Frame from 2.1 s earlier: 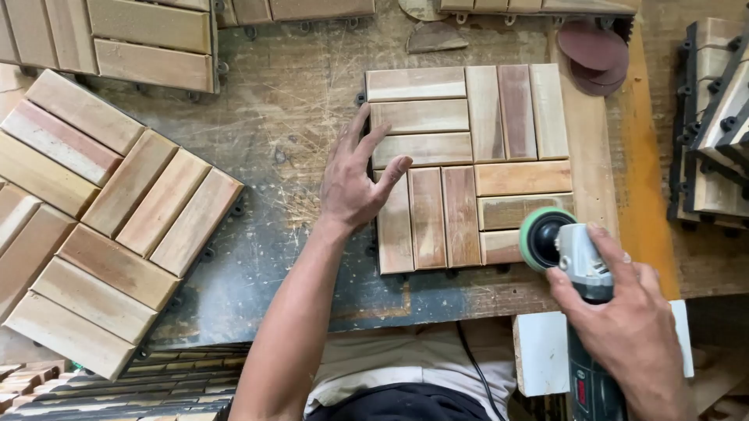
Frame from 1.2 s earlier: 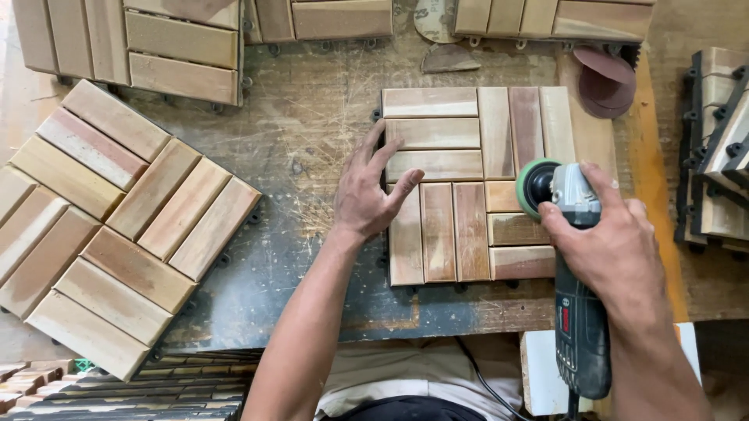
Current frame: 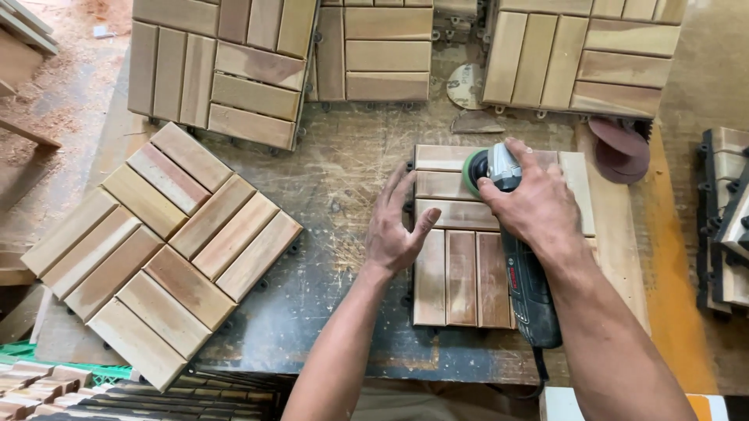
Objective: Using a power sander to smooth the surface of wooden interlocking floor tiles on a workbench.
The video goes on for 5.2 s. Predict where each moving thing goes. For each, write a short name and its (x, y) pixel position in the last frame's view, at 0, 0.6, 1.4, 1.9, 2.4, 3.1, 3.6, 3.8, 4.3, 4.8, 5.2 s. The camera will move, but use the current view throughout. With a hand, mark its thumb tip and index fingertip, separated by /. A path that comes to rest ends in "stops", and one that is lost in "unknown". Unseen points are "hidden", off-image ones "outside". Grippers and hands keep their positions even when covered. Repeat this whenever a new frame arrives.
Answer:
corded power sander with green pad: (517, 228) (483, 209) (585, 215) (545, 206) (477, 208) (604, 230) (463, 222) (468, 227) (602, 251) (578, 259) (519, 241)
left hand: (441, 212)/(417, 172) (419, 208)/(407, 180) (591, 298)/(574, 302) (559, 292)/(547, 292) (522, 291)/(508, 281) (633, 323)/(601, 312) (514, 308)/(500, 303) (522, 317)/(508, 292) (633, 348)/(601, 337) (611, 358)/(589, 343) (555, 345)/(538, 333)
right hand: (480, 181)/(509, 141) (445, 163)/(470, 123) (562, 168)/(632, 126) (524, 198)/(555, 198) (449, 202)/(486, 191) (581, 213)/(616, 221) (437, 217)/(473, 203) (444, 225)/(476, 215) (575, 235)/(608, 243) (550, 244)/(589, 249) (491, 237)/(530, 237)

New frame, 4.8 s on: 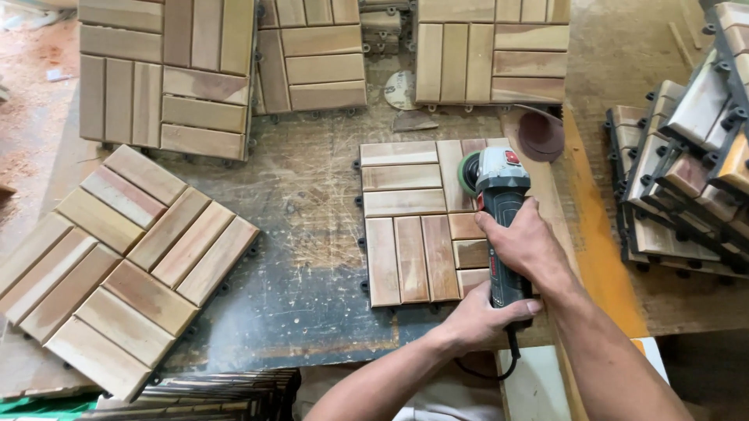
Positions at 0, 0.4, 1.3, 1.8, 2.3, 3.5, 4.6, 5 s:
corded power sander with green pad: (506, 225) (452, 214) (509, 225) (413, 218) (502, 214) (421, 216) (491, 233) (418, 238)
left hand: (538, 304)/(525, 299) (488, 299)/(479, 294) (483, 296)/(478, 278) (391, 256)/(385, 237) (395, 252)/(370, 221) (376, 235)/(345, 197) (382, 233)/(356, 197) (376, 231)/(345, 197)
right hand: (480, 214)/(516, 216) (427, 213)/(464, 211) (484, 220)/(527, 214) (383, 221)/(425, 199) (473, 209)/(514, 204) (389, 223)/(430, 198) (466, 224)/(505, 224) (391, 240)/(432, 213)

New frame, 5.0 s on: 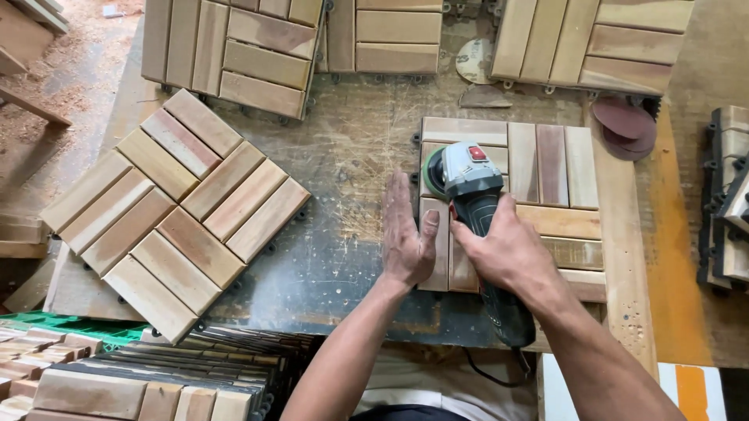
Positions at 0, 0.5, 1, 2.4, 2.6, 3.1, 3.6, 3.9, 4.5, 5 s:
corded power sander with green pad: (481, 228) (564, 239) (643, 266) (632, 259) (627, 259) (542, 237) (597, 253) (641, 274) (534, 248) (534, 251)
left hand: (437, 214)/(404, 173) (449, 215)/(419, 176) (453, 172)/(430, 136) (432, 152)/(428, 132) (432, 153)/(427, 132) (430, 151)/(427, 133) (430, 151)/(427, 134) (430, 150)/(427, 131) (430, 152)/(427, 133) (425, 148)/(428, 137)
right hand: (454, 227)/(498, 203) (538, 230)/(579, 228) (613, 247)/(644, 279) (600, 239)/(656, 244) (596, 253)/(641, 247) (524, 243)/(560, 171) (577, 252)/(629, 173) (612, 260)/(670, 199) (509, 242)/(538, 163) (508, 252)/(535, 174)

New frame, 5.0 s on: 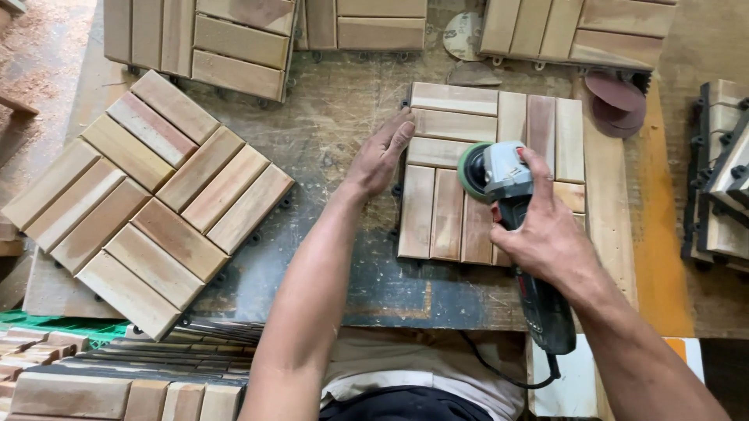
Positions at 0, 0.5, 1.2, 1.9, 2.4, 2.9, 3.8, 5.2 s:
corded power sander with green pad: (522, 232) (632, 274) (492, 248) (579, 268) (602, 303) (478, 290) (587, 258) (536, 240)
wooden interlocking floor tile: (495, 174) (495, 174) (495, 174) (495, 174) (494, 175) (481, 178) (445, 206) (447, 208)
left hand: (410, 127)/(413, 117) (421, 137)/(414, 111) (404, 126)/(410, 112) (434, 146)/(415, 106) (504, 121)/(477, 85) (462, 131)/(439, 92) (398, 186)/(344, 168) (395, 298)/(367, 187)
right hand: (496, 233)/(523, 152) (606, 263)/(664, 198) (467, 247)/(487, 166) (554, 258)/(595, 186) (577, 288)/(631, 223) (435, 307)/(475, 217) (549, 236)/(587, 177) (495, 227)/(513, 161)

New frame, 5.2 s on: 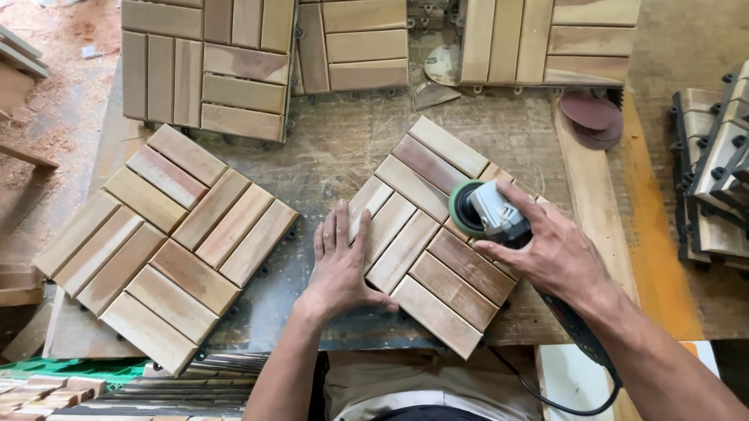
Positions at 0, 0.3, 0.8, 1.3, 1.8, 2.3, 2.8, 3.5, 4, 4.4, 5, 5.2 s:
corded power sander with green pad: (527, 251) (516, 304) (571, 236) (510, 259) (561, 279) (568, 257) (532, 328) (580, 266) (537, 332) (573, 267) (562, 322) (571, 269)
left hand: (400, 318)/(366, 213) (403, 270)/(367, 204) (433, 189)/(409, 152) (428, 151)/(399, 144) (423, 147)/(399, 143) (423, 144)/(399, 138) (394, 178)/(371, 168) (387, 197)/(357, 192) (381, 195)/(356, 186) (380, 196)/(355, 189) (386, 321)/(344, 244) (387, 318)/(337, 246)
right hand: (487, 242)/(497, 179) (486, 313)/(486, 244) (532, 223)/(539, 168) (467, 250)/(470, 200) (523, 256)/(538, 203) (530, 237)/(541, 185) (496, 326)/(492, 268) (538, 242)/(551, 195) (494, 323)/(501, 260) (534, 231)/(555, 180) (520, 300)/(531, 239) (529, 234)/(542, 183)

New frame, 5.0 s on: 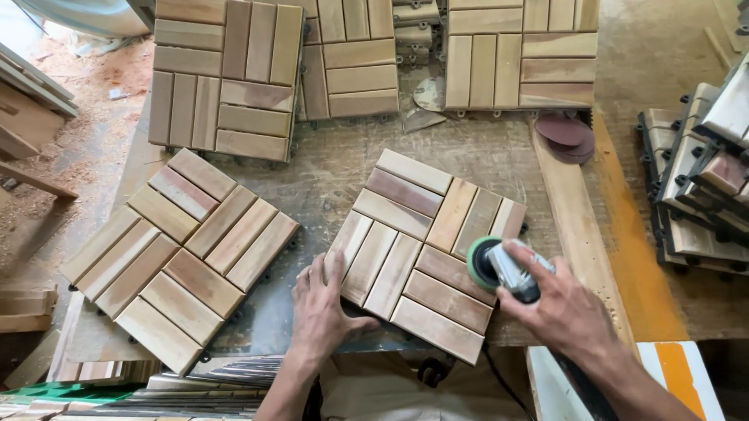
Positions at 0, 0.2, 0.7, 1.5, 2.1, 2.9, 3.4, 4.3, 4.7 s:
corded power sander with green pad: (538, 313) (543, 263) (532, 297) (548, 331) (543, 349) (529, 351) (517, 335) (494, 304) (500, 278)
wooden interlocking floor tile: (423, 243) (423, 243) (422, 241) (440, 220) (424, 234) (414, 241) (423, 239) (418, 239) (416, 237)
left hand: (379, 325)/(338, 251) (380, 323)/(332, 254) (379, 325)/(330, 255) (395, 293)/(345, 225) (405, 331)/(335, 279) (382, 349)/(328, 309) (392, 356)/(365, 322) (378, 284)/(347, 248) (370, 274)/(345, 239)
right hand: (499, 294)/(507, 239) (502, 233)/(513, 188) (489, 273)/(499, 226) (504, 309)/(516, 252) (503, 339)/(516, 278) (489, 337)/(501, 278) (481, 319)/(493, 260) (457, 279)/(473, 227) (461, 249)/(479, 203)

